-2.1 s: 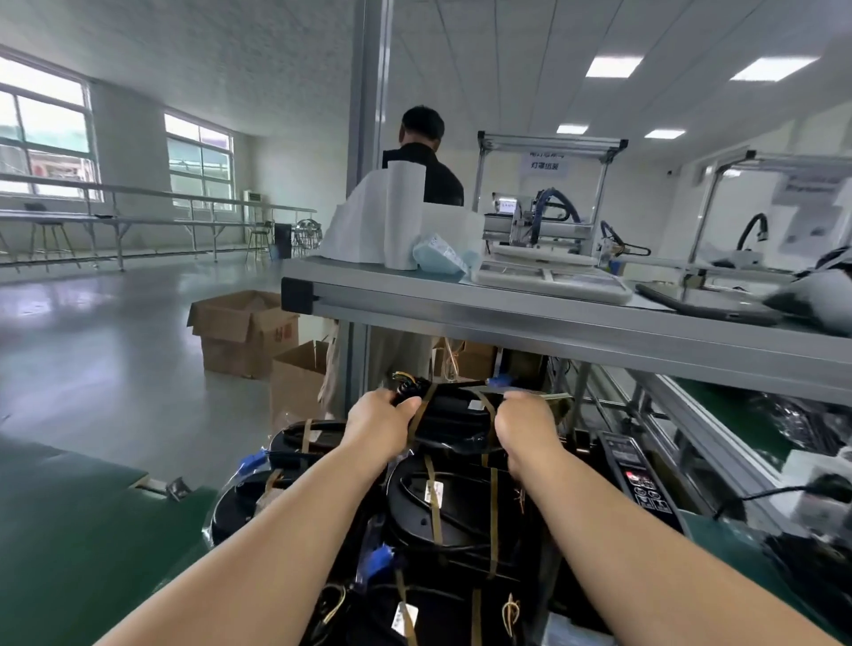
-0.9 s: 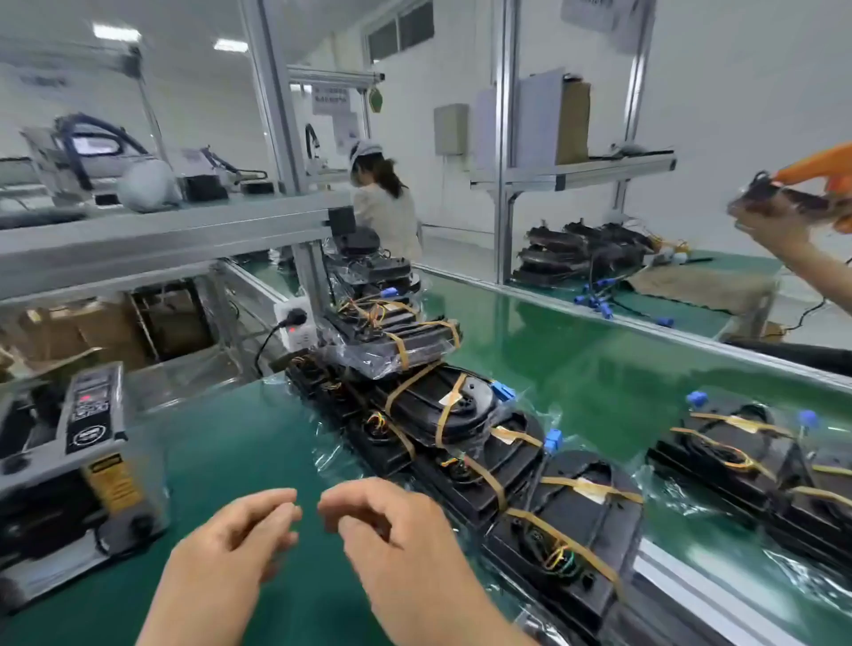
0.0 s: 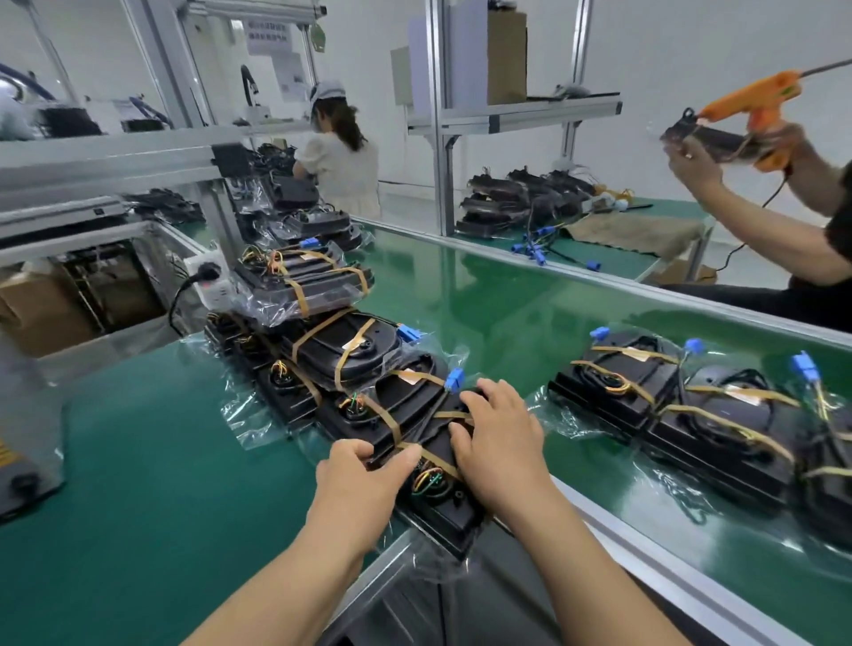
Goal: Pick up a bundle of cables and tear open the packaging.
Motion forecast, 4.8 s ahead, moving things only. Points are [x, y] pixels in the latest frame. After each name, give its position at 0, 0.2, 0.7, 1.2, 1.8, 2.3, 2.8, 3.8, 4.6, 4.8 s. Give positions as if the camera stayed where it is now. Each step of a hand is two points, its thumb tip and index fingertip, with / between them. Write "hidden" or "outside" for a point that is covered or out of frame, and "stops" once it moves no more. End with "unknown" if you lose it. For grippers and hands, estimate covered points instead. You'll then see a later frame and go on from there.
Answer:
black lamp unit with cable in plastic wrap: [443, 469] [448, 475] [378, 498] outside outside outside outside outside outside outside
left hand: [422, 441]/[376, 444] [433, 449]/[387, 453] [354, 503]/[350, 476] outside/[27, 518] outside outside outside outside outside outside
right hand: [449, 418]/[459, 390] [456, 422]/[459, 397] [397, 432]/[396, 399] [44, 464]/[196, 326] outside outside outside outside outside/[9, 420] outside/[9, 425]

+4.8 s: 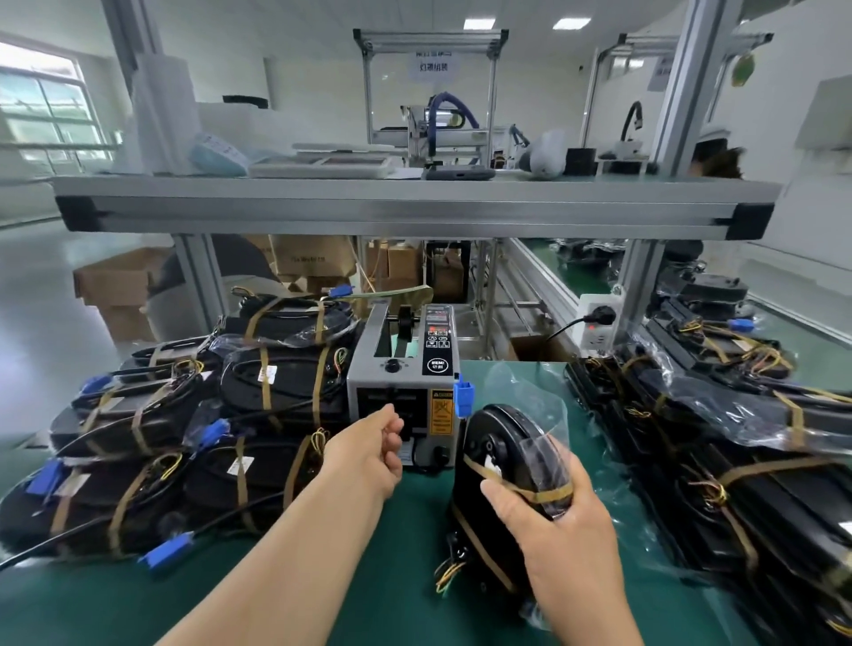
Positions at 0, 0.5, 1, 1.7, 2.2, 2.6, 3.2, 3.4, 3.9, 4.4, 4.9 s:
black lamp unit with cable in plastic wrap: [507, 498] [489, 503] [467, 521] [469, 519] [468, 521] [468, 522] [468, 522] [467, 523] [463, 522] [475, 516] [453, 539]
left hand: [395, 407]/[398, 418] [399, 396]/[391, 409] [448, 440]/[449, 459] [453, 443]/[454, 464] [455, 450]/[448, 455] [451, 444]/[454, 463] [448, 449]/[444, 463] [449, 453]/[436, 451] [440, 436]/[436, 441] [461, 480]/[417, 433] [453, 536]/[441, 458]
right hand: [475, 495]/[513, 444] [454, 526]/[490, 448] [434, 559]/[461, 462] [430, 565]/[459, 462] [425, 567]/[456, 461] [427, 565]/[457, 462] [429, 564]/[456, 463] [427, 564]/[456, 460] [424, 570]/[455, 461] [437, 551]/[467, 463] [508, 569]/[488, 466]

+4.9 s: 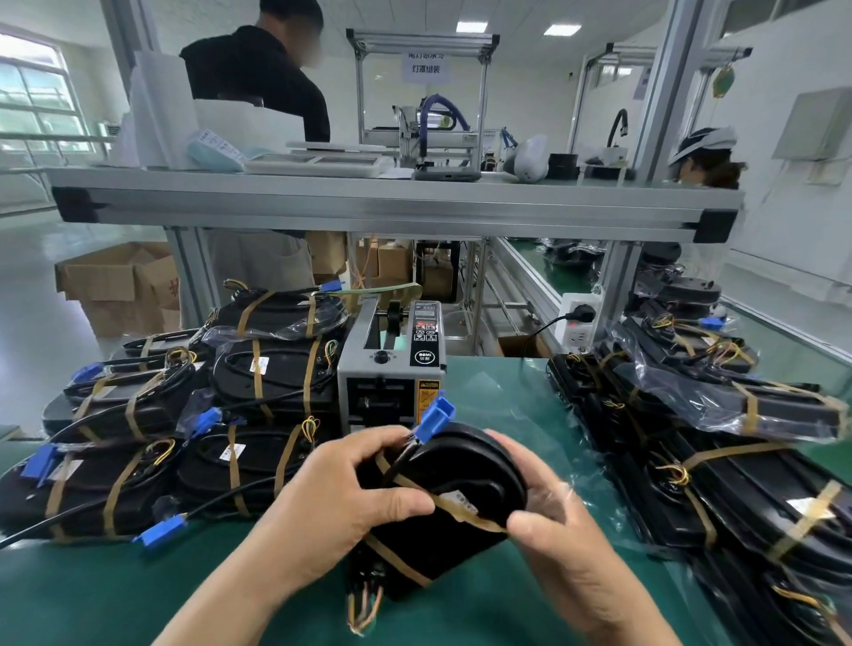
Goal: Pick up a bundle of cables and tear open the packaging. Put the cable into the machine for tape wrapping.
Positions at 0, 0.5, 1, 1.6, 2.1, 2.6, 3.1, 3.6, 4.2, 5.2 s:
black lamp unit with cable in plastic wrap: [437, 513] [427, 510] [421, 508] [443, 496] [437, 496] [453, 491] [442, 498] [442, 492] [443, 492] [438, 499]
left hand: [436, 508]/[427, 440] [457, 518]/[447, 434] [369, 386]/[377, 398] [369, 401]/[372, 406] [381, 403]/[380, 410] [370, 392]/[362, 400] [449, 448]/[456, 457] [452, 458]/[461, 467] [455, 458]/[456, 466] [454, 467]/[429, 452]
right hand: [486, 537]/[470, 449] [477, 461]/[445, 455] [495, 453]/[456, 474] [524, 443]/[483, 455] [523, 463]/[478, 466] [538, 462]/[493, 466] [495, 467]/[461, 476] stops

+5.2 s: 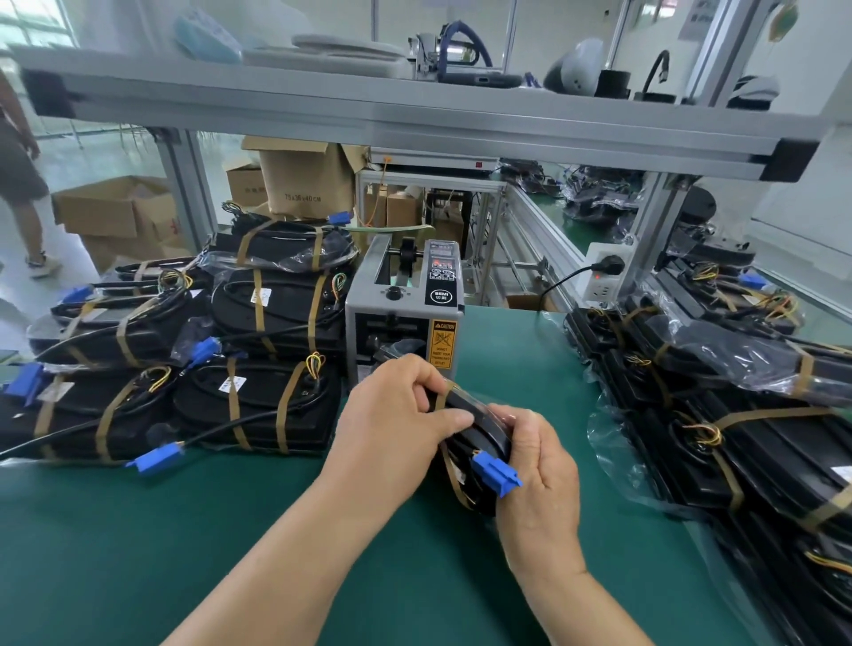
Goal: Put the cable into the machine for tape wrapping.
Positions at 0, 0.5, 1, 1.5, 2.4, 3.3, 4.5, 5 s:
left hand: [471, 411]/[445, 393] [447, 405]/[442, 392] [354, 357]/[362, 359] [386, 338]/[388, 347] [424, 341]/[416, 356] [423, 354]/[409, 362] [422, 350]/[411, 361] [427, 343]/[418, 360]
right hand: [522, 409]/[480, 416] [462, 398]/[461, 398] [422, 374]/[447, 398] [437, 371]/[432, 342] [435, 375]/[432, 361] [435, 374]/[430, 357] stops

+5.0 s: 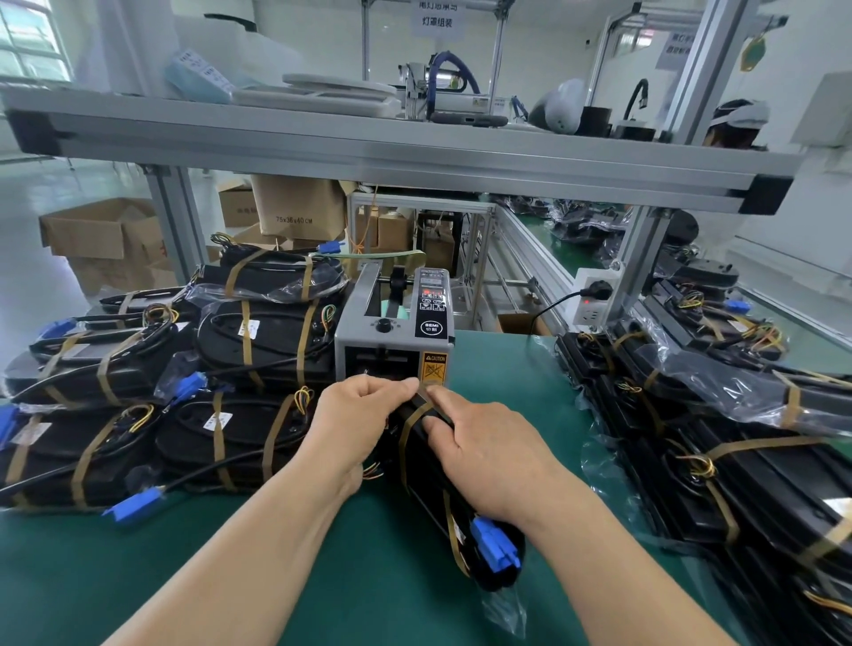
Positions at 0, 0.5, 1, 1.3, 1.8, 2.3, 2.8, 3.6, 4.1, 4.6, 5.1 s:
black lamp unit with cable in plastic wrap: [446, 487] [444, 489] [466, 503] [476, 452] [483, 460] [469, 471] [464, 470] [456, 470] [459, 475] [462, 485] [497, 484]
left hand: [417, 377]/[409, 395] [403, 393]/[408, 393] [351, 397]/[380, 400] [372, 377]/[378, 385] [376, 368]/[364, 375] [462, 405]/[449, 415] [444, 408]/[441, 423] [411, 402]/[410, 398] [455, 423]/[416, 409] [461, 421]/[399, 375] [477, 482]/[441, 381]
right hand: [425, 411]/[419, 386] [421, 412]/[418, 381] [389, 432]/[420, 441] [459, 405]/[467, 393] [469, 461]/[482, 395] [468, 504]/[459, 427] [459, 512]/[449, 433] [448, 518]/[442, 432] [451, 521]/[444, 429] [456, 526]/[446, 437] [526, 498]/[530, 417]

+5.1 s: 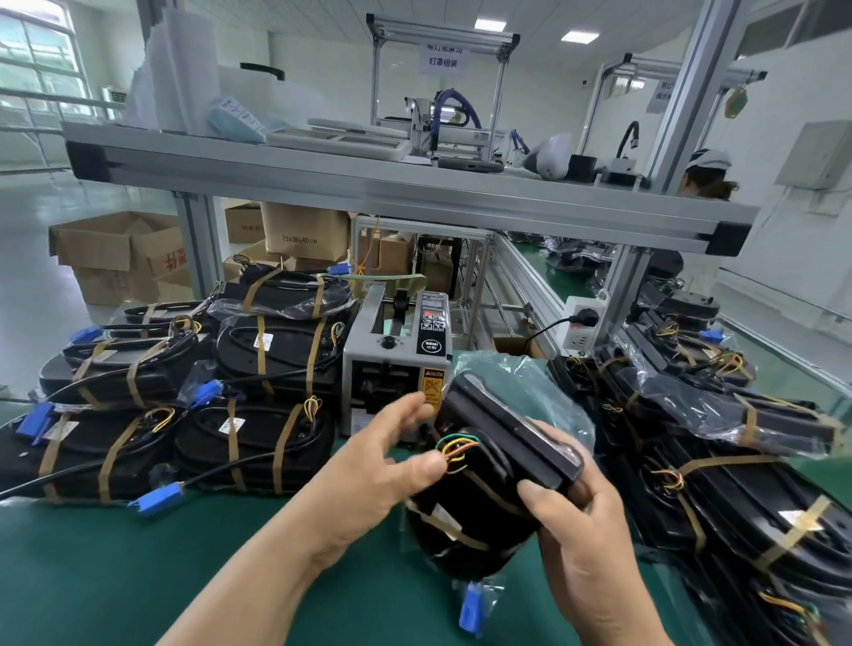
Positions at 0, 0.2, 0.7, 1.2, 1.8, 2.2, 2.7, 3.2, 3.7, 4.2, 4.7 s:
black lamp unit with cable in plastic wrap: [486, 482] [466, 484] [422, 498] [448, 525] [448, 513] [447, 516] [457, 504] [458, 509] [458, 516] [453, 516] [451, 519]
left hand: [469, 474]/[440, 392] [456, 493]/[452, 408] [449, 512]/[481, 426] [466, 540]/[500, 458] [441, 500]/[474, 426] [380, 390]/[387, 397] [375, 380]/[370, 384] [494, 480]/[489, 496] [496, 501]/[485, 515] [486, 505]/[472, 521] [492, 495]/[469, 478]
right hand: [511, 495]/[517, 424] [511, 526]/[499, 439] [494, 457]/[493, 430] [509, 461]/[524, 472] [529, 492]/[509, 465] [547, 474]/[518, 472] [544, 480]/[520, 468] [526, 486]/[496, 473] [530, 492]/[494, 478] [524, 497]/[488, 481] [521, 497]/[485, 483]

